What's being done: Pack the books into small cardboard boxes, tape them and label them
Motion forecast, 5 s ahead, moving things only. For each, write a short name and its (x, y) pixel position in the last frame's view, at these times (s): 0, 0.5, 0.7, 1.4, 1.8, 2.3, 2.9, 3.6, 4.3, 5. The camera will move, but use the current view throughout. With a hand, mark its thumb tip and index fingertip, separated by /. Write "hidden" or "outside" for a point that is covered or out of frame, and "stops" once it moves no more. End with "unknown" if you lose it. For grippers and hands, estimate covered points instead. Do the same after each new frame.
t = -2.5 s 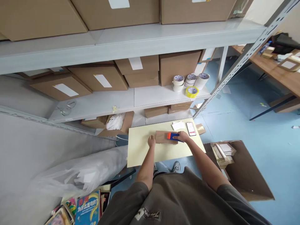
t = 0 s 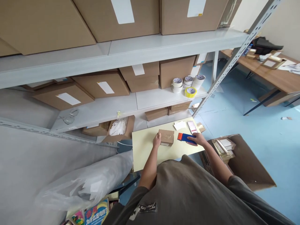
small cardboard box: (166, 137) (155, 139) (154, 140) (171, 142) (173, 139) (159, 139) (156, 139) (156, 138) (157, 138) (162, 136)
orange and blue tape dispenser: (186, 138) (162, 135) (155, 136) (170, 139) (196, 139) (166, 135) (158, 137) (174, 136) (186, 138) (186, 138)
left hand: (160, 133)/(161, 134) (145, 134)/(146, 136) (142, 134)/(144, 134) (162, 136)/(162, 136) (164, 136)/(163, 136) (149, 136)/(149, 136) (149, 134)/(151, 134) (149, 134)/(151, 135) (149, 135)/(152, 136) (161, 144)/(158, 142)
right hand: (187, 137)/(192, 139) (164, 135)/(169, 136) (157, 136)/(161, 137) (173, 139)/(176, 138) (198, 139)/(202, 139) (168, 136)/(172, 136) (159, 137)/(164, 136) (173, 137)/(175, 136) (165, 138)/(166, 134) (168, 150)/(169, 141)

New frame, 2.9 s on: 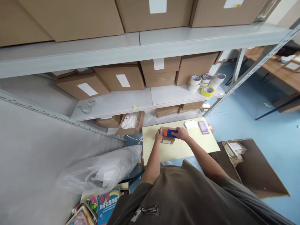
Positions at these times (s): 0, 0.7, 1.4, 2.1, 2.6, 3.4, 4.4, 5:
orange and blue tape dispenser: (171, 133) (185, 134) (197, 137) stops
strip of white labels: (190, 124) (190, 124) (190, 124) (190, 124) (190, 124) (191, 122) (204, 116) (214, 116)
left hand: (161, 129)/(163, 130) (161, 130)/(162, 131) (162, 130)/(163, 132) (172, 141)/(168, 138) (178, 124)/(175, 120) (186, 124)/(185, 125) (195, 120)/(193, 117) (198, 121)/(193, 121)
right hand: (173, 133)/(177, 133) (185, 134)/(186, 135) (178, 135)/(178, 132) (178, 147)/(180, 138) (189, 132)/(190, 124) (191, 127)/(190, 124) (202, 117)/(199, 119) (208, 118)/(208, 121)

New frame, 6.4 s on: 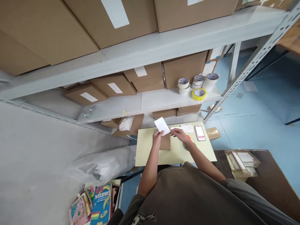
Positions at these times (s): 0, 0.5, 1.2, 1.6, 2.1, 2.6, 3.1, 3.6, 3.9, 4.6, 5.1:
white shipping label: (162, 126) (166, 125) (176, 127) (179, 128) (182, 130) (184, 131) (184, 132) (185, 131) (185, 132) (184, 134) (187, 133)
left hand: (164, 130)/(164, 129) (167, 130)/(167, 129) (174, 131)/(174, 130) (175, 132)/(176, 131) (180, 134)/(180, 133) (182, 136)/(183, 134) (184, 137)/(185, 134) (183, 137)/(185, 135) (185, 138)/(186, 136) (183, 138)/(184, 136) (185, 139)/(186, 137)
right hand: (171, 132)/(170, 132) (174, 131)/(174, 133) (174, 130)/(173, 133) (176, 131)/(175, 134) (180, 133)/(179, 136) (183, 135)/(181, 137) (184, 136)/(183, 137) stops

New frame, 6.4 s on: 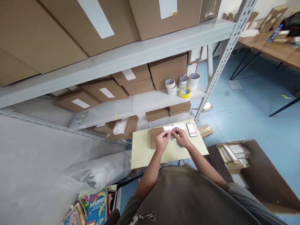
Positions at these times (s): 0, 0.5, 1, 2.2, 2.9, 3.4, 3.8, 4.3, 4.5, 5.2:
white shipping label: (171, 129) (171, 131) (167, 127) (121, 150) (154, 134) (164, 139) (160, 143) (161, 140) (152, 138) hidden
left hand: (170, 132)/(171, 131) (173, 133)/(172, 130) (166, 130)/(167, 131) (94, 155)/(99, 155) (136, 143)/(136, 140) (154, 141)/(152, 140) (156, 140)/(155, 140) (160, 143)/(157, 135) (150, 142)/(147, 137) (150, 145)/(150, 139)

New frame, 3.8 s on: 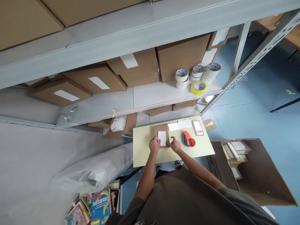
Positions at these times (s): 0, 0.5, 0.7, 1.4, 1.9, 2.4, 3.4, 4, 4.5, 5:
small cardboard box: (161, 136) (161, 135) (155, 136) (159, 134) (208, 139) (247, 149) (246, 157) stops
white shipping label: (162, 138) (163, 135) (154, 133) hidden hidden hidden (247, 162) stops
left hand: (160, 140)/(159, 140) (165, 142)/(161, 134) (154, 142)/(150, 136) (156, 147)/(154, 139) (212, 158)/(209, 143) (267, 159)/(263, 149) (225, 128)/(221, 121) (160, 129)/(158, 123) (175, 143)/(174, 137) (175, 153)/(175, 152)
right hand: (168, 143)/(170, 138) (167, 148)/(168, 141) (160, 148)/(161, 141) (161, 150)/(161, 147) (214, 164)/(218, 156) (276, 170)/(271, 163) (243, 136)/(244, 129) (172, 131)/(175, 123) (189, 140)/(189, 138) (183, 141)/(185, 140)

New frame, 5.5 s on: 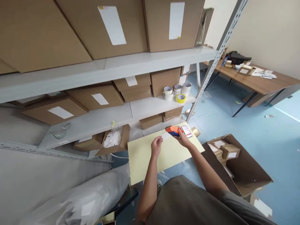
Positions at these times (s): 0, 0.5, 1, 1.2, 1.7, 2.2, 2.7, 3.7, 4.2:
orange and blue tape dispenser: (173, 131) (165, 134) (167, 126) (169, 122) (169, 116) (166, 116) (162, 112) (158, 103) (167, 102)
left hand: (162, 138)/(162, 136) (154, 135)/(156, 135) (159, 125)/(161, 127) (163, 121)/(163, 122) (163, 116)/(164, 116) (157, 115)/(158, 115) (157, 120)/(147, 114) (151, 135)/(144, 129) (140, 147)/(134, 140)
right hand: (174, 137)/(175, 132) (164, 139)/(168, 139) (168, 131)/(168, 129) (171, 128)/(170, 125) (172, 121)/(170, 120) (170, 120)/(168, 119) (166, 116)/(163, 112) (161, 106)/(158, 103) (149, 113)/(143, 107)

